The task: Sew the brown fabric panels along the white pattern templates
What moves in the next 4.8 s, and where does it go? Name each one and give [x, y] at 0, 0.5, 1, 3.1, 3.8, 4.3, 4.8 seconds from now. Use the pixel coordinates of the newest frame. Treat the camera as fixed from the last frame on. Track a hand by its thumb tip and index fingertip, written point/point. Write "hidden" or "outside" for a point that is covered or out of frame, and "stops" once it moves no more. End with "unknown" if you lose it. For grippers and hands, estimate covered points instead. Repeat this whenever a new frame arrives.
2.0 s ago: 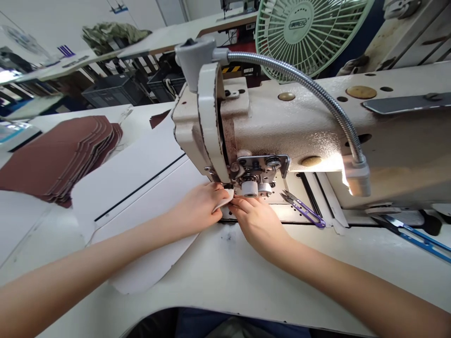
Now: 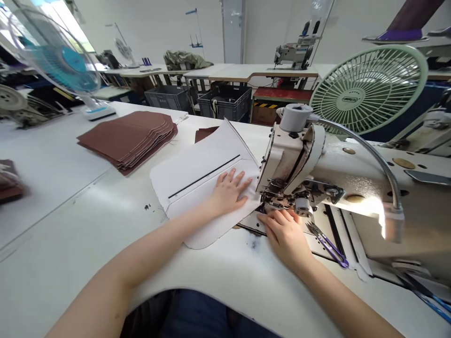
white and brown zippered fabric panel: [203, 188] [126, 283] [163, 265] [161, 260] [162, 260] [169, 267] [198, 248]
long white strip with black zipper: hidden hidden hidden [356, 246] outside outside [246, 281]
left hand: [244, 198]/[249, 182] [190, 224]/[204, 216] [241, 209]/[251, 209] [243, 235]/[258, 241] [251, 251]/[256, 244] [254, 242]/[253, 237] [245, 223]/[243, 221]
right hand: [268, 222]/[257, 217] [249, 237]/[227, 226] [253, 238]/[244, 234] [329, 225]/[336, 217] outside [298, 269]/[273, 255] [255, 252]/[247, 241]

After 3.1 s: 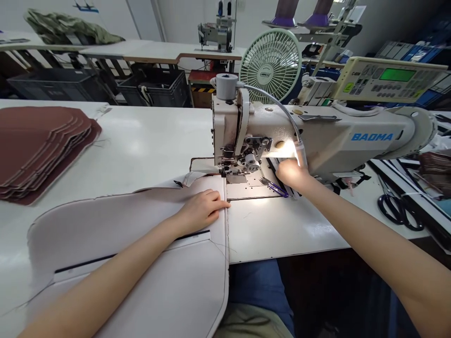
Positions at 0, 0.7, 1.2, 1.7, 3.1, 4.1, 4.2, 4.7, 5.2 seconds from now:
white and brown zippered fabric panel: [134, 268] [136, 265] [147, 265] [173, 229] [176, 230] [162, 242] [162, 241] [163, 236] [173, 221]
long white strip with black zipper: [290, 183] [322, 250] [271, 251] [227, 240] [231, 244] [233, 254] [233, 253] [235, 274] [234, 270]
left hand: [214, 208]/[229, 207] [225, 216]/[227, 210] [225, 208]/[223, 205] [213, 195]/[210, 194] [220, 193]/[228, 188] [221, 189]/[226, 186] [222, 190]/[227, 187] [220, 194]/[226, 186] [212, 257]/[237, 208]
right hand: [274, 176]/[276, 169] [320, 252]/[314, 247] [259, 209]/[241, 209] [228, 216]/[219, 211] [229, 210]/[222, 210] [231, 206]/[225, 206] [230, 206]/[225, 208] [230, 208]/[224, 204] [232, 249]/[221, 240]

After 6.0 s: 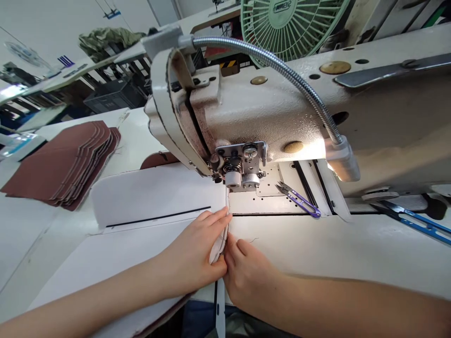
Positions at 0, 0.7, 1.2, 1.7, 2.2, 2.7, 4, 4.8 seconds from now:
white and brown zippered fabric panel: [148, 230] [146, 214] [141, 203] [137, 196] [139, 191] [137, 190] [139, 197] [141, 192]
long white strip with black zipper: [220, 296] [222, 265] [220, 245] [221, 231] [222, 225] hidden hidden hidden
left hand: [218, 253]/[233, 218] [210, 254]/[227, 224] [210, 233]/[220, 223] [209, 217]/[222, 208] [213, 198]/[220, 201] [205, 204]/[211, 209] [212, 205]/[221, 201] [212, 198]/[222, 200]
right hand: [221, 270]/[221, 261] [222, 255]/[220, 237] [225, 250]/[218, 232] [224, 235]/[221, 226] [229, 218]/[224, 214] [228, 222]/[220, 213] [227, 215]/[220, 208] [227, 209]/[219, 200]

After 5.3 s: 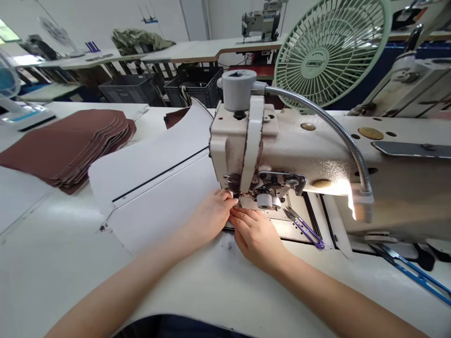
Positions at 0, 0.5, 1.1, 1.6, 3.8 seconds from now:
white and brown zippered fabric panel: [162, 186] [162, 187] [171, 186] [145, 214] [148, 307]
left hand: [223, 206]/[230, 215] [227, 207]/[233, 214] [164, 196]/[155, 171] [103, 241]/[115, 232] [108, 196]/[96, 172]
right hand: [238, 225]/[227, 220] [237, 226]/[224, 220] [237, 226]/[223, 221] [234, 229]/[224, 222] outside/[207, 316]

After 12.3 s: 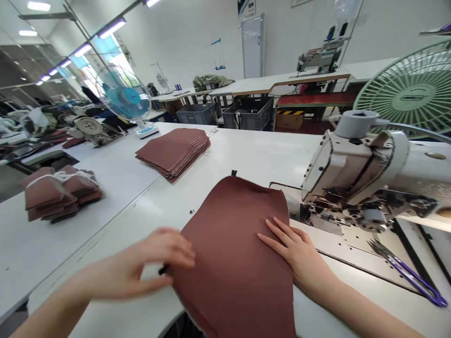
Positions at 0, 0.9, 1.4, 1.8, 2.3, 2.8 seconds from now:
brown fabric panel with black tabs: [236, 258] [236, 261] [244, 261] [271, 269] [290, 254] [291, 249]
white and brown zippered fabric panel: [171, 147] hidden hidden [211, 247] [227, 249] [237, 240]
right hand: [279, 253]/[258, 235] [282, 250]/[264, 233] [286, 265]/[260, 243] [271, 283]/[263, 261] [265, 294]/[257, 273] [265, 293]/[257, 272]

